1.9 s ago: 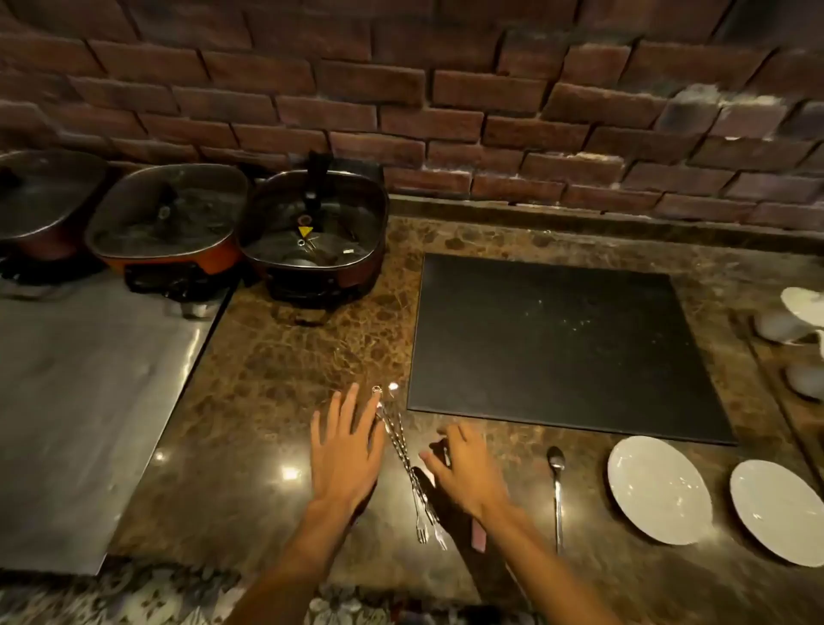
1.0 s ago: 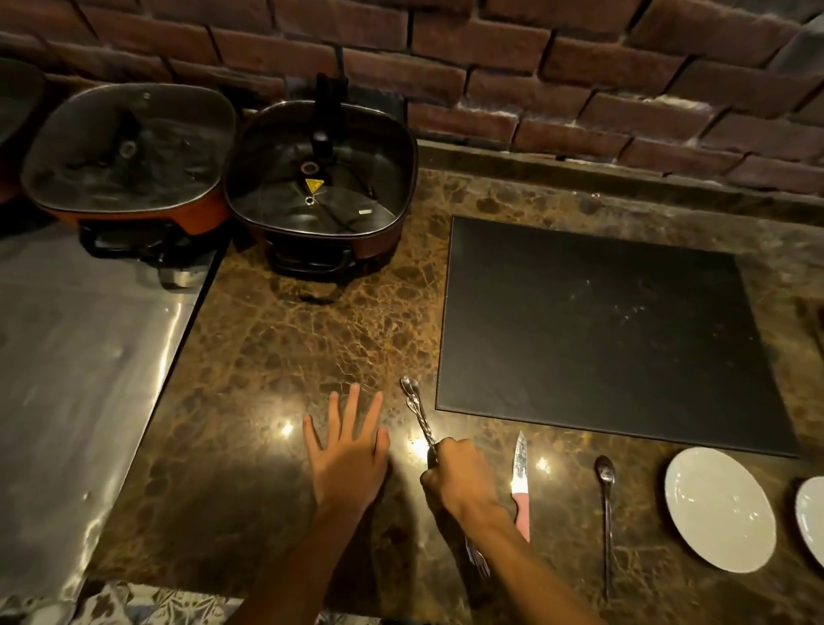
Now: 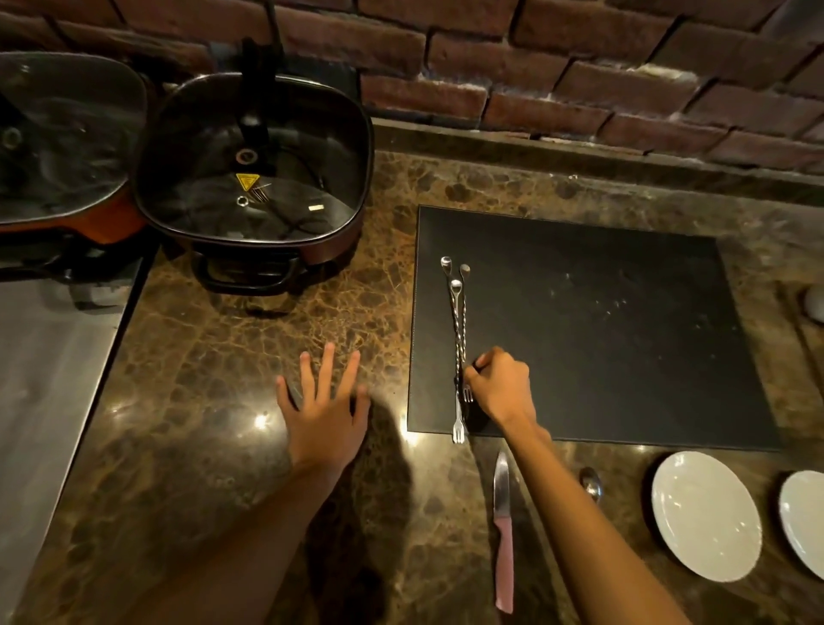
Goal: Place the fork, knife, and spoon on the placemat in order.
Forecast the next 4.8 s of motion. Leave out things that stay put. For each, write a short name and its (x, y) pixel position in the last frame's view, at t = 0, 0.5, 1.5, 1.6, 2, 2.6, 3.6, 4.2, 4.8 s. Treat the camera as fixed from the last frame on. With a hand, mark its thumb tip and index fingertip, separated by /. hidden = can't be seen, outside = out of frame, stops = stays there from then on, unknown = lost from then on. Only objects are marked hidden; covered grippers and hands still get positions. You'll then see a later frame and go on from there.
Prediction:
pink-handled knife: (502, 526) (500, 523) (543, 344) stops
metal spoon: (594, 496) (594, 496) (594, 496) (594, 496) (594, 496) (596, 543) (611, 351) (608, 339) (607, 340)
left hand: (357, 390)/(348, 353) (370, 389)/(361, 353) (396, 382)/(392, 347) (397, 381)/(393, 348) (396, 384)/(391, 349) (401, 379)/(394, 346) (400, 380)/(390, 348) (402, 380)/(390, 349) (403, 388)/(391, 357)
right hand: (467, 368)/(474, 369) (498, 552)/(516, 550) (532, 356)/(552, 359) (531, 353)/(548, 353) (555, 363)/(565, 361) (585, 518)/(593, 521) (602, 340)/(610, 341) (605, 324)/(611, 342) (636, 402)/(647, 404)

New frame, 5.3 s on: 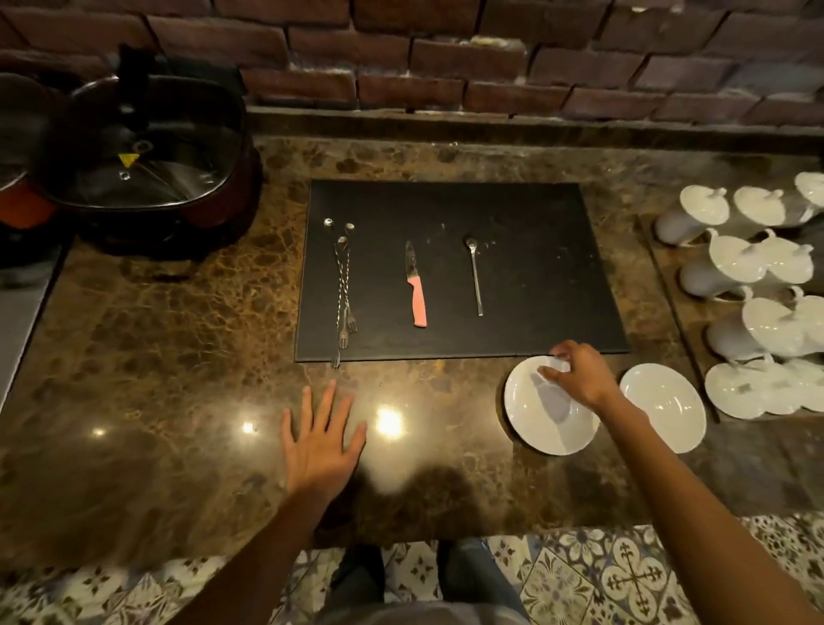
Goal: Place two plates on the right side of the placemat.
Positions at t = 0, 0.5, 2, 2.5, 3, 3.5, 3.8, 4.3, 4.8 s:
small white plate: (551, 405) (549, 405) (536, 233) stops
small white plate: (664, 407) (664, 407) (664, 407) (647, 407) (563, 314) stops
left hand: (359, 422)/(344, 393) (475, 406)/(458, 377) (508, 398)/(476, 364) (501, 399)/(474, 365) (500, 400)/(474, 366) (489, 417)/(470, 383) (419, 443)/(402, 416) (279, 401)/(279, 375) (277, 312)/(276, 287)
right hand: (538, 369)/(552, 355) (570, 376)/(565, 376) (621, 312)/(612, 316) (636, 366)/(628, 368) (601, 315)/(603, 318) (609, 313)/(613, 316) (540, 342)/(535, 335) (395, 353)/(392, 351) (348, 293)/(347, 294)

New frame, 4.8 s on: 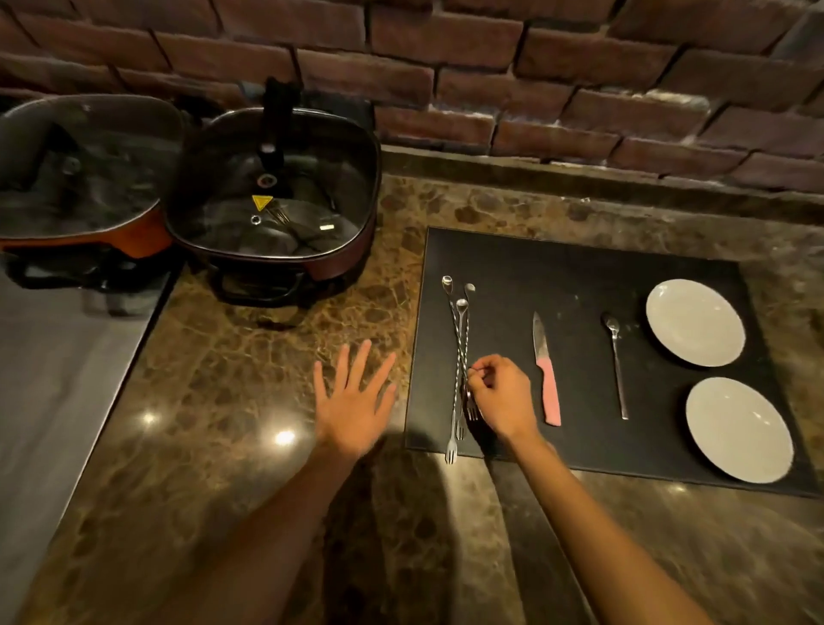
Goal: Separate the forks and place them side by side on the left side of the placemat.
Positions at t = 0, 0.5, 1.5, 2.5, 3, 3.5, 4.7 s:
twisted metal fork: (460, 348) (459, 349) (427, 365) stops
twisted metal fork: (457, 380) (457, 380) (457, 380) (457, 380) (454, 383) (461, 368) (463, 364)
twisted metal fork: (465, 360) (465, 360) (465, 360) (496, 374) stops
right hand: (474, 374)/(472, 375) (456, 339)/(463, 344) (427, 356)/(427, 364) (500, 366)/(498, 371) (455, 378)/(454, 375) (466, 362)/(465, 353) (429, 362)/(418, 359)

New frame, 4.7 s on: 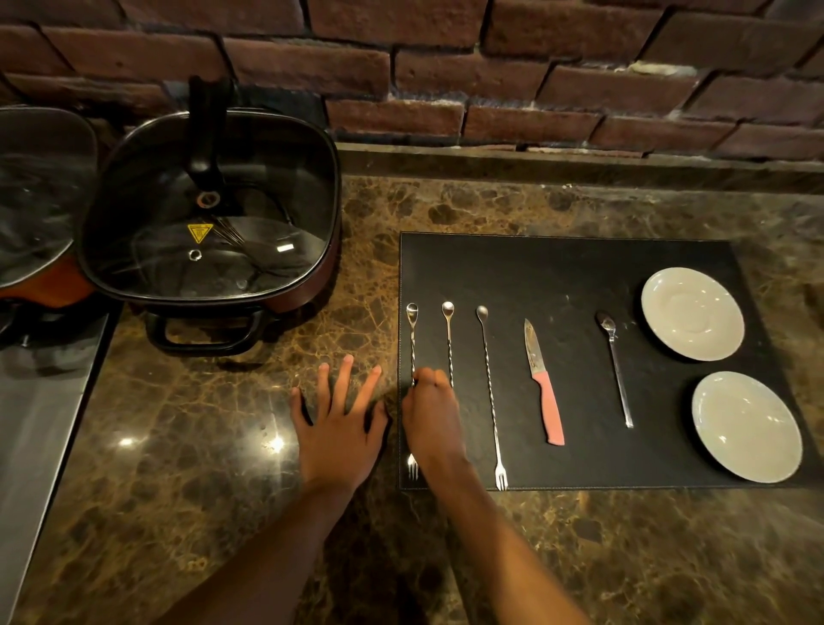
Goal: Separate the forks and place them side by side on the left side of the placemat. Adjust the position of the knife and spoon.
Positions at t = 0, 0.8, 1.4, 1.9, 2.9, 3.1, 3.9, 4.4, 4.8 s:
right hand: (417, 390)/(404, 388) (491, 381)/(488, 381) (557, 395)/(565, 397) (545, 389)/(548, 392) (579, 371)/(583, 374) (605, 368)/(616, 366) (611, 378)/(620, 389) (620, 388)/(627, 387) (619, 388)/(629, 388)

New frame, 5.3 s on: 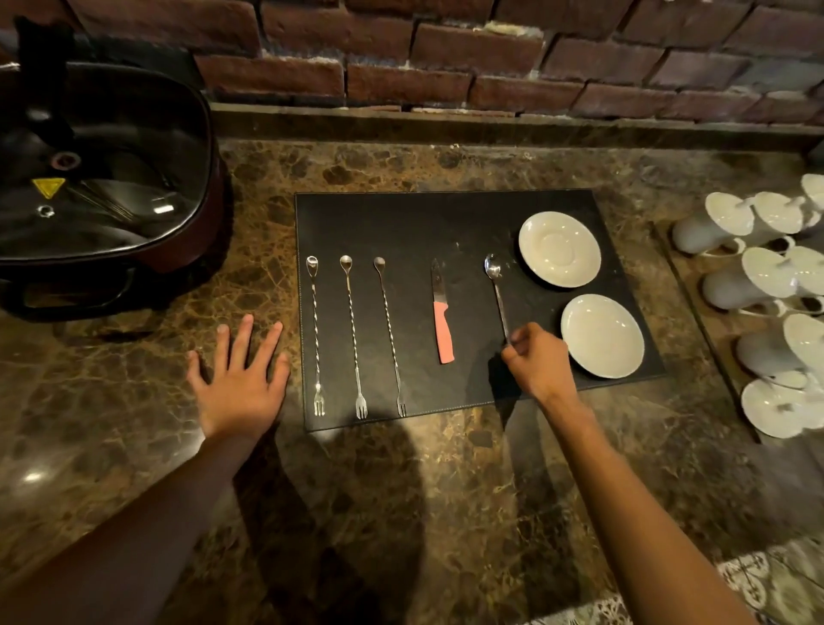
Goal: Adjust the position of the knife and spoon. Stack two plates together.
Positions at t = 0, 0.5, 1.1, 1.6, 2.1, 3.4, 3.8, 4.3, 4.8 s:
small white plate: (559, 249) (559, 249) (559, 249) (559, 249) (559, 249) (559, 249) (556, 255) (572, 285) (584, 310)
small white plate: (603, 335) (603, 335) (603, 335) (603, 335) (600, 336) (565, 247) (559, 249) (575, 280) (586, 303)
left hand: (278, 356)/(271, 324) (282, 413)/(270, 374) (431, 484)/(387, 457) (559, 403)/(528, 390) (567, 334)/(551, 328) (529, 246)/(521, 239) (525, 242)/(504, 233) (539, 274)/(532, 285) (550, 297)/(545, 306)
right hand: (506, 348)/(512, 344) (529, 396)/(530, 389) (622, 389)/(609, 386) (666, 352)/(658, 349) (635, 323)/(629, 325) (601, 241)/(597, 246) (592, 240)/(594, 241) (610, 272)/(599, 275) (619, 294)/(609, 297)

